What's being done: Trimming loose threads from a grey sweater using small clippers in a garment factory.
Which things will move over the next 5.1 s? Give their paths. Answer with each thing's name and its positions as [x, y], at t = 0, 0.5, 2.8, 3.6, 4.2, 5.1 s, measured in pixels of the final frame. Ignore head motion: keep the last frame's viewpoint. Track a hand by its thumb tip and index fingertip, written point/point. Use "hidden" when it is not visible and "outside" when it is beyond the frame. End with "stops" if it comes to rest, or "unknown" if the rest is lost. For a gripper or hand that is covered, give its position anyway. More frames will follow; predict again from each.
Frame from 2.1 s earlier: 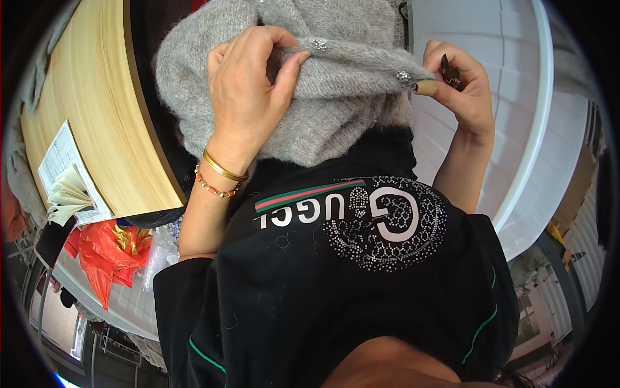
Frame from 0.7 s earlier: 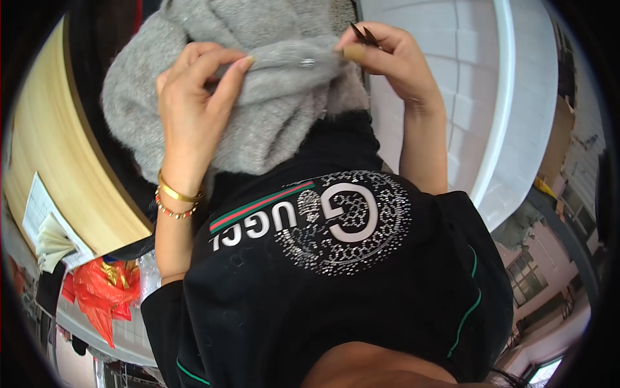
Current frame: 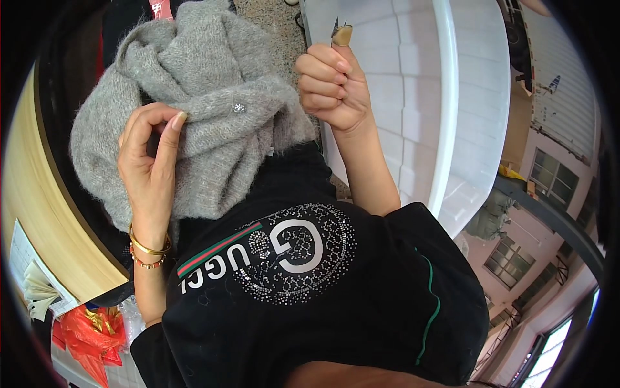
small black thread clippers: [341, 31] [226, 93] [339, 46] [366, 81] hidden hidden
grey knit sweater: [199, 116] [177, 147] hidden hidden hidden hidden
grey knit sweater: hidden hidden hidden [445, 153] [445, 153] [373, 111]
large white plastic bin: [431, 102] [431, 102] [431, 102] [431, 102] [466, 163] [460, 152]
left hand: [179, 119]/[177, 119] [166, 114]/[168, 110] unknown
right hand: [333, 41]/[347, 71] [222, 104]/[207, 83] [331, 55]/[332, 41] [357, 88]/[365, 70] [470, 96]/[463, 100] [372, 128]/[374, 134]

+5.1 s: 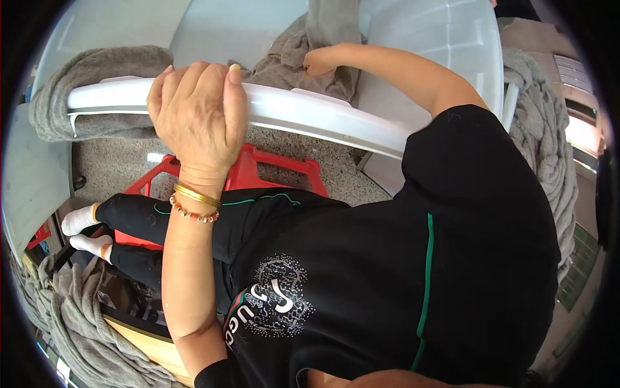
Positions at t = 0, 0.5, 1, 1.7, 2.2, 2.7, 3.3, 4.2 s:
small black thread clippers: hidden hidden hidden [301, 67] hidden hidden [159, 186] [202, 282]
grey knit sweater: [295, 66] [325, 68] [312, 68] [292, 59] [154, 181] [96, 270] [153, 318] [179, 325]
large white plastic bin: [291, 73] [328, 75] [316, 67] [343, 70] [337, 135] stops
left hand: [251, 63]/[239, 73] [244, 74]/[238, 79] [247, 73]/[242, 77] [252, 65]/[242, 67] unknown
right hand: [318, 73]/[329, 72] [312, 89]/[318, 87] [313, 102]/[318, 99] [277, 64]/[279, 75] unknown

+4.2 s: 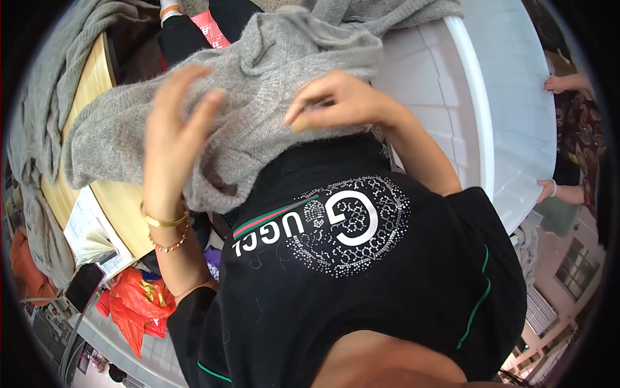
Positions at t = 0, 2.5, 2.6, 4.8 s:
small black thread clippers: [320, 104] [303, 120] [306, 98] hidden
grey knit sweater: [387, 12] [165, 126] [153, 130] [197, 140]
large white plastic bin: [470, 112] [470, 112] [470, 112] outside
left hand: [207, 99]/[197, 76] [161, 142]/[144, 174] [152, 134]/[134, 162] [233, 170]/[216, 145]
right hand: [295, 125]/[286, 121] [302, 148]/[290, 133] [310, 120]/[291, 108] unknown

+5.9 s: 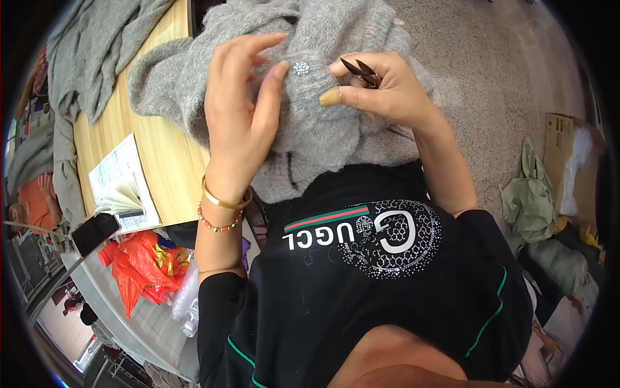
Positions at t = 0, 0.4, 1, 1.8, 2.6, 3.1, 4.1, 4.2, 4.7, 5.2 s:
small black thread clippers: [364, 74] [365, 72] [362, 74] [326, 68] [311, 74] [316, 71] [325, 66] [317, 66] [322, 79] [406, 15]
grey knit sweater: [305, 92] [296, 92] [299, 106] [290, 108] [282, 118] [270, 120] [291, 114] [284, 117] [272, 132] [316, 72]
left hand: [281, 64]/[283, 47] [306, 72]/[306, 66] [302, 75]/[301, 68] [271, 68]/[275, 60] [269, 74]/[271, 64] [236, 83]/[241, 78] [259, 62]/[265, 56] [256, 52]/[263, 54] [245, 52]/[258, 56] [276, 67]/[281, 40]
right hand: [335, 95]/[323, 73] [335, 89]/[322, 74] [334, 93]/[323, 79] [319, 85]/[307, 61] [307, 83]/[289, 72] [310, 84]/[299, 68] [300, 78]/[289, 62] [303, 81]/[297, 62] [314, 104]/[299, 86] [382, 31]/[372, 20]

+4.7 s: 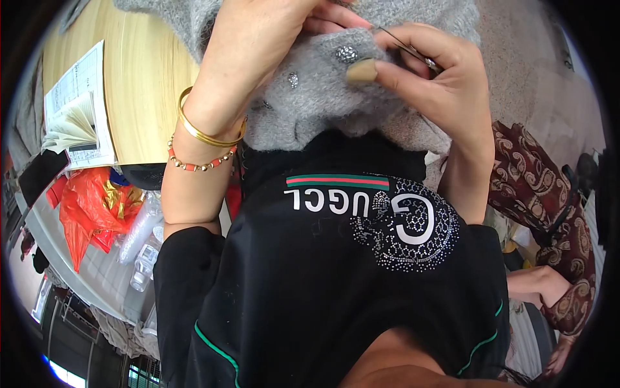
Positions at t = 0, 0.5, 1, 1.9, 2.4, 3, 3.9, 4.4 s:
small black thread clippers: [412, 50] [519, 49] [521, 121] [465, 189] [476, 174] [484, 142] [368, 243] [353, 264]
grey knit sweater: [320, 82] [414, 40] [430, 123] [355, 200] [359, 194] [377, 160] [327, 254] [323, 271]
left hand: outside [390, 10]/outside [416, 110]/[436, 72] [322, 198]/[345, 165] [315, 217]/[337, 190] [332, 162]/[340, 156] [308, 246]/[319, 239] [312, 260]/[324, 252]
right hand: [386, 71]/[377, 41] [490, 44]/[482, 24] [499, 120]/[493, 106] [450, 170]/[450, 165] [457, 159]/[455, 160] [469, 137]/[473, 121] [365, 256]/[362, 226] [349, 276]/[344, 249]

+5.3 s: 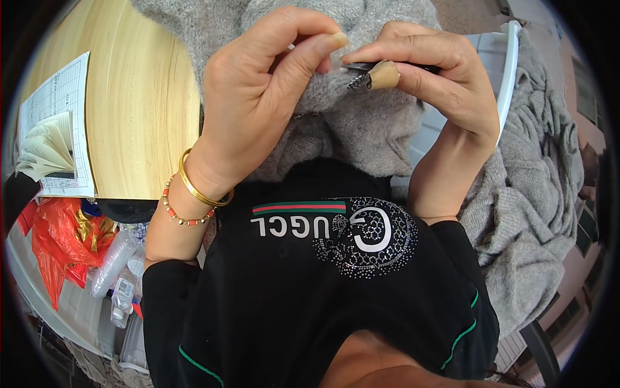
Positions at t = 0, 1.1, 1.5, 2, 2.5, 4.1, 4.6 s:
small black thread clippers: [383, 67] [430, 25] [427, 26] [460, 41] [476, 50] [368, 339] hidden
grey knit sweater: [349, 107] [360, 71] [354, 78] [364, 81] [387, 82] [450, 180] hidden
left hand: [315, 44]/[328, 35] [316, 50]/[329, 30] [312, 40]/[325, 39] [298, 38]/[314, 42] [339, 64]/[342, 34] [453, 187]/[454, 79] unknown
right hand: [389, 84]/[356, 55] [412, 33]/[408, 33] [406, 33]/[405, 34] [441, 27]/[438, 32] [480, 68]/[474, 63] [324, 381]/[313, 363] [545, 182]/[552, 166]

